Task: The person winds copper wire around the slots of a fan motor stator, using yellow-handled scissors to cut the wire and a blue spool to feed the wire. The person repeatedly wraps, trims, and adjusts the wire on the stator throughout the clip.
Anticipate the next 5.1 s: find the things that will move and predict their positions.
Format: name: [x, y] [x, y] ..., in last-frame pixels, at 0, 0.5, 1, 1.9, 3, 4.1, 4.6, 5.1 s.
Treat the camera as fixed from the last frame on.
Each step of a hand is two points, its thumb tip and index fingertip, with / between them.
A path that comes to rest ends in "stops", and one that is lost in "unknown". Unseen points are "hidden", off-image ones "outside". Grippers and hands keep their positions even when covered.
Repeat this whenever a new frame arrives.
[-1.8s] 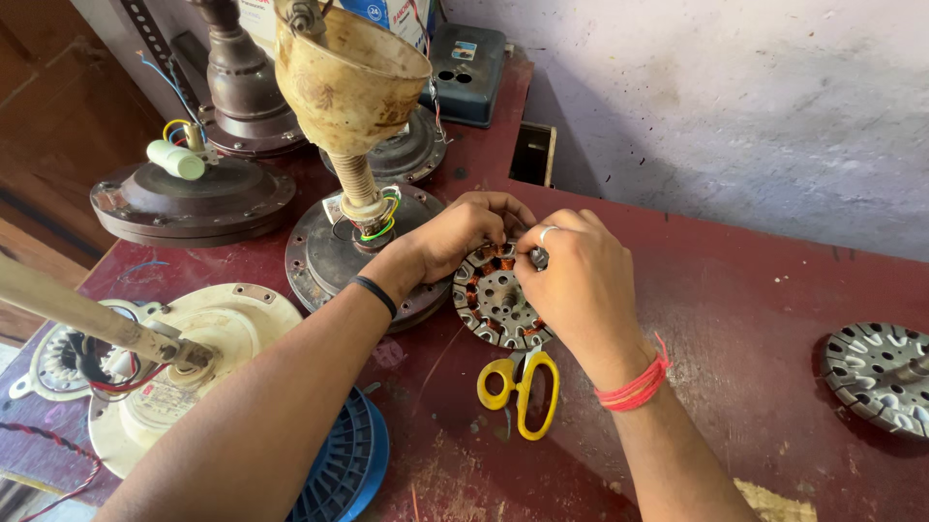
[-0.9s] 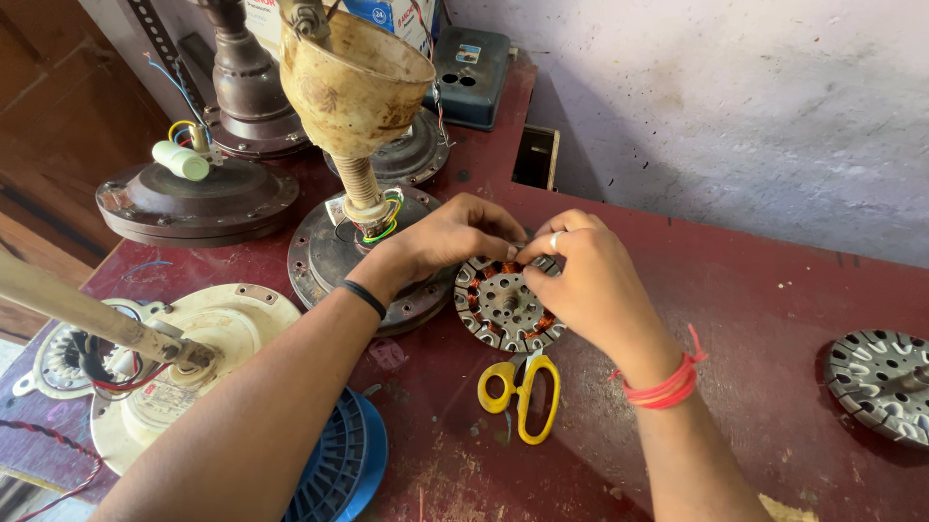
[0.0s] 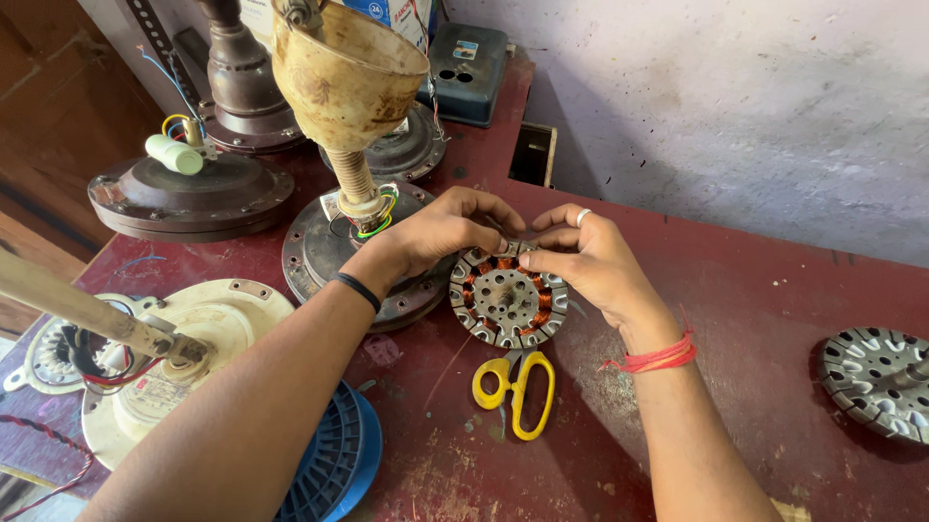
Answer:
right hand: [525, 259]/[529, 229] [525, 258]/[533, 221] [547, 247]/[537, 221] [545, 239]/[535, 229] [550, 249]/[540, 248] [559, 244]/[538, 243] [554, 246]/[535, 254] [545, 241]/[538, 227]

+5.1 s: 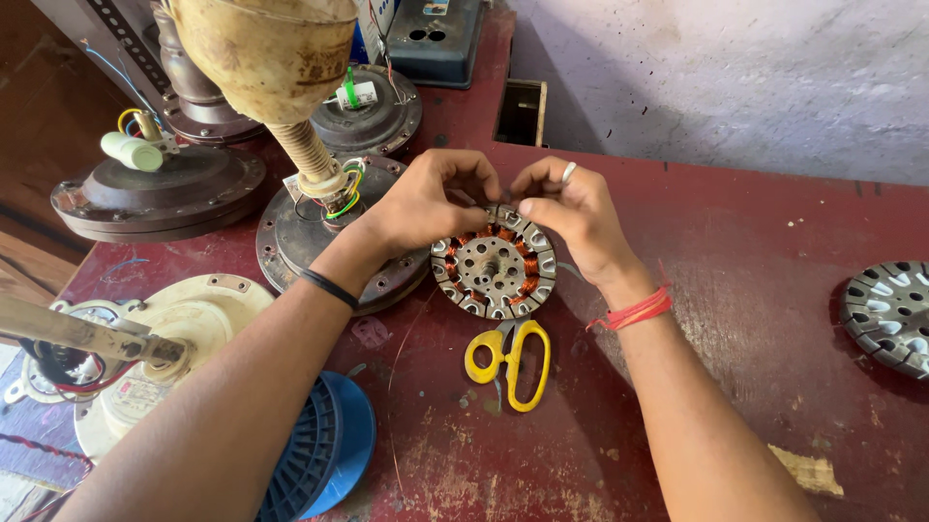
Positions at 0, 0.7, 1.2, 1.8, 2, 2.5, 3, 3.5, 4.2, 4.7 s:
fan stator with copper windings: [493, 264] [493, 265] [497, 263] [494, 260] [496, 263] [490, 283] [463, 289] [462, 283] stops
yellow-handled scissors: [511, 349] [511, 349] [511, 349] [511, 349] [511, 349] [519, 345] [527, 334] [528, 355] [527, 374] [750, 74]
left hand: [483, 224]/[488, 205] [489, 222]/[489, 205] [500, 228]/[506, 214] [496, 225]/[505, 219] [501, 202]/[510, 207] [500, 214]/[516, 217] [467, 232]/[515, 211] [468, 226]/[503, 200] [471, 215]/[503, 193] [473, 219]/[503, 200]
right hand: [524, 207]/[516, 193] [527, 205]/[515, 190] [537, 180]/[524, 193] [562, 283]/[584, 279] [533, 331]/[564, 318] [550, 296]/[541, 245] [565, 287]/[550, 263] [590, 321]/[579, 293] [616, 389]/[587, 364] [772, 202]/[746, 202]

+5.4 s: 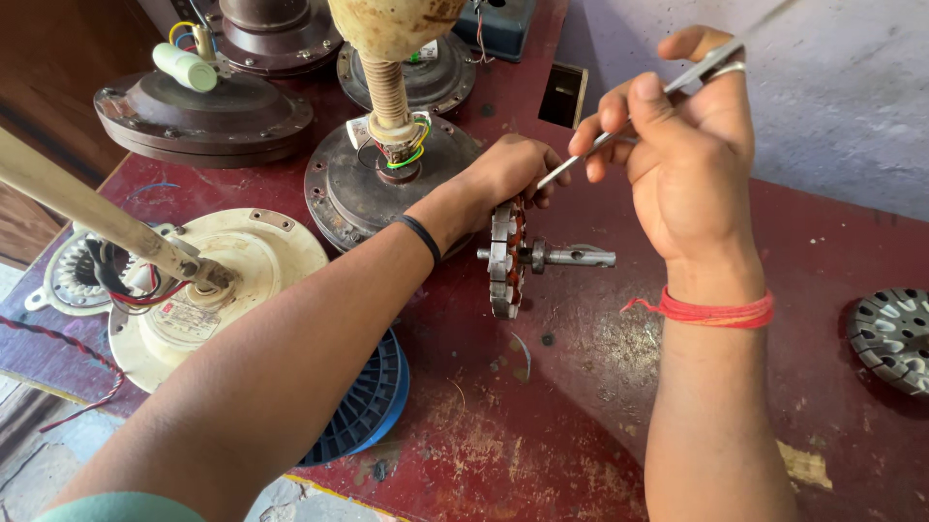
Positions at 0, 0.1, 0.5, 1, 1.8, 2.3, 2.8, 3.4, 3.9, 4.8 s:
fan stator with copper windings: [509, 257] [509, 257] [509, 257] [512, 258] [514, 254] [541, 247] [545, 237] [544, 245] [541, 236] [536, 217]
yellow-handled scissors: [690, 78] [680, 77] [631, 92] [628, 90] [577, 273] [608, 294] [599, 287] [593, 310] [587, 255] [554, 294]
left hand: [538, 174]/[565, 182] [536, 178]/[565, 183] [551, 157]/[553, 188] [557, 156]/[570, 184] [533, 169]/[549, 182] [555, 156]/[545, 190] [548, 163]/[557, 180] [578, 186]/[572, 195] [573, 171]/[560, 191] [541, 122]/[546, 158]
right hand: [649, 80]/[666, 51] [634, 89]/[648, 64] [579, 112]/[593, 91] [583, 101]/[592, 88] [598, 249]/[588, 256] [571, 251]/[577, 217] [613, 300]/[630, 258] [595, 318]/[613, 317] [596, 290]/[599, 294] [489, 281]/[470, 257]

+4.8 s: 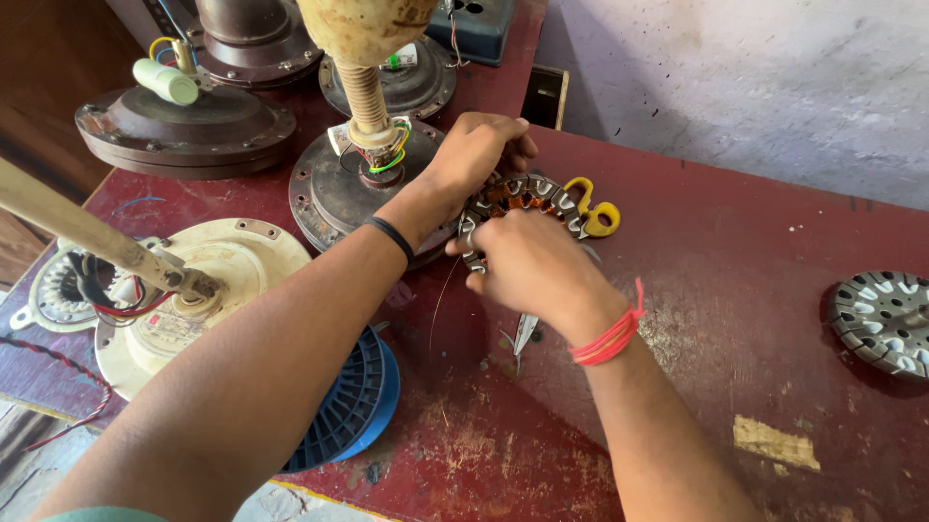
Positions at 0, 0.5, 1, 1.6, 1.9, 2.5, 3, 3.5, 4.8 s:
fan stator with copper windings: [520, 215] [517, 234] [510, 233] [513, 235] [512, 236] [520, 224] [524, 207] [522, 225] [514, 221]
thin copper wire strand: [440, 297] hidden hidden hidden hidden [482, 294] [524, 263] hidden hidden
left hand: [520, 121]/[527, 156] [527, 146]/[539, 164] [529, 157]/[541, 173] [534, 163]/[538, 182] [542, 177]/[536, 186] [542, 175]/[543, 178] [547, 142]/[553, 145] [555, 155]/[563, 168] [547, 148]/[551, 155]
right hand: [476, 281]/[456, 258] [529, 207]/[559, 232] [541, 205]/[539, 223] [550, 190]/[556, 205] [545, 195]/[557, 199] [563, 186]/[569, 182] [539, 205]/[545, 217] [553, 193]/[548, 207] [552, 173]/[561, 185]

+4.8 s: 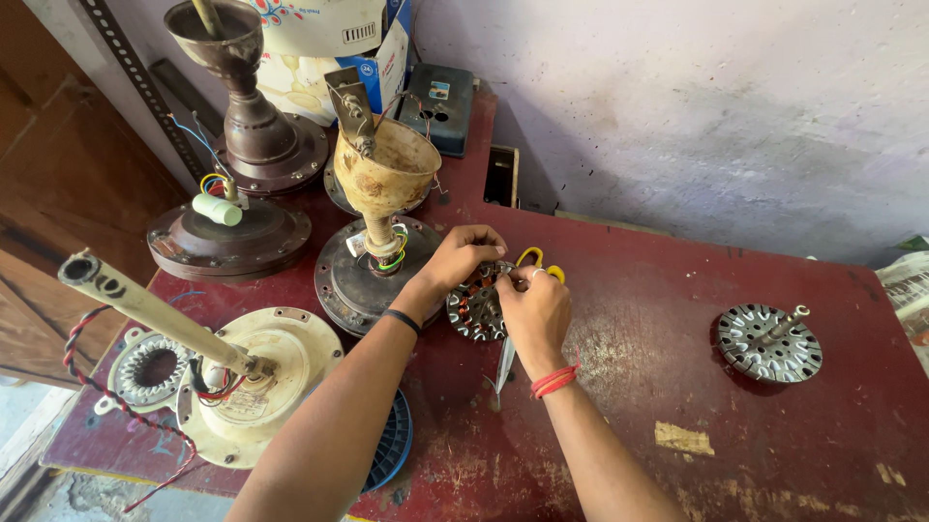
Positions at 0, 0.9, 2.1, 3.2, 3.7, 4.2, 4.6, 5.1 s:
thin copper wire strand: hidden [512, 286] [500, 363] [509, 424] [492, 423] [500, 406] [498, 431] [490, 384]
left hand: [499, 251]/[502, 254] [486, 261]/[506, 261] [491, 258]/[500, 252] [493, 281]/[504, 260] [490, 264]/[498, 248] [495, 282]/[502, 259] [495, 238]/[503, 238] [483, 225]/[497, 234]
right hand: [503, 274]/[510, 278] [516, 272]/[518, 287] [508, 402]/[509, 410] [513, 482]/[509, 481] [497, 281]/[502, 284] [509, 467]/[502, 469] [513, 300]/[520, 311] [511, 253]/[508, 254]

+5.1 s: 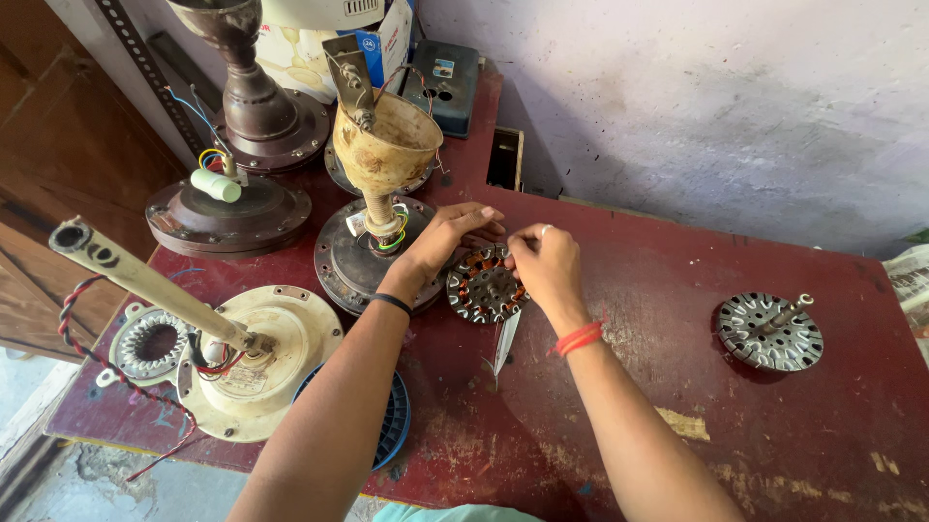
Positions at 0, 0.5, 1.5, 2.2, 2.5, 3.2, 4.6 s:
thin copper wire strand: [491, 370] [498, 329] [502, 332] [501, 343] [501, 348] [492, 366] hidden
left hand: [486, 210]/[499, 220] [492, 245]/[501, 223] [493, 262]/[504, 232] [497, 254]/[503, 232] [499, 260]/[506, 236] [485, 212]/[500, 208] [493, 258]/[502, 228]
right hand: [513, 239]/[510, 240] [505, 342]/[510, 347] [518, 362]/[505, 357] [502, 262]/[511, 264] [514, 390]/[510, 389] [500, 267]/[508, 273] [500, 281]/[509, 288]

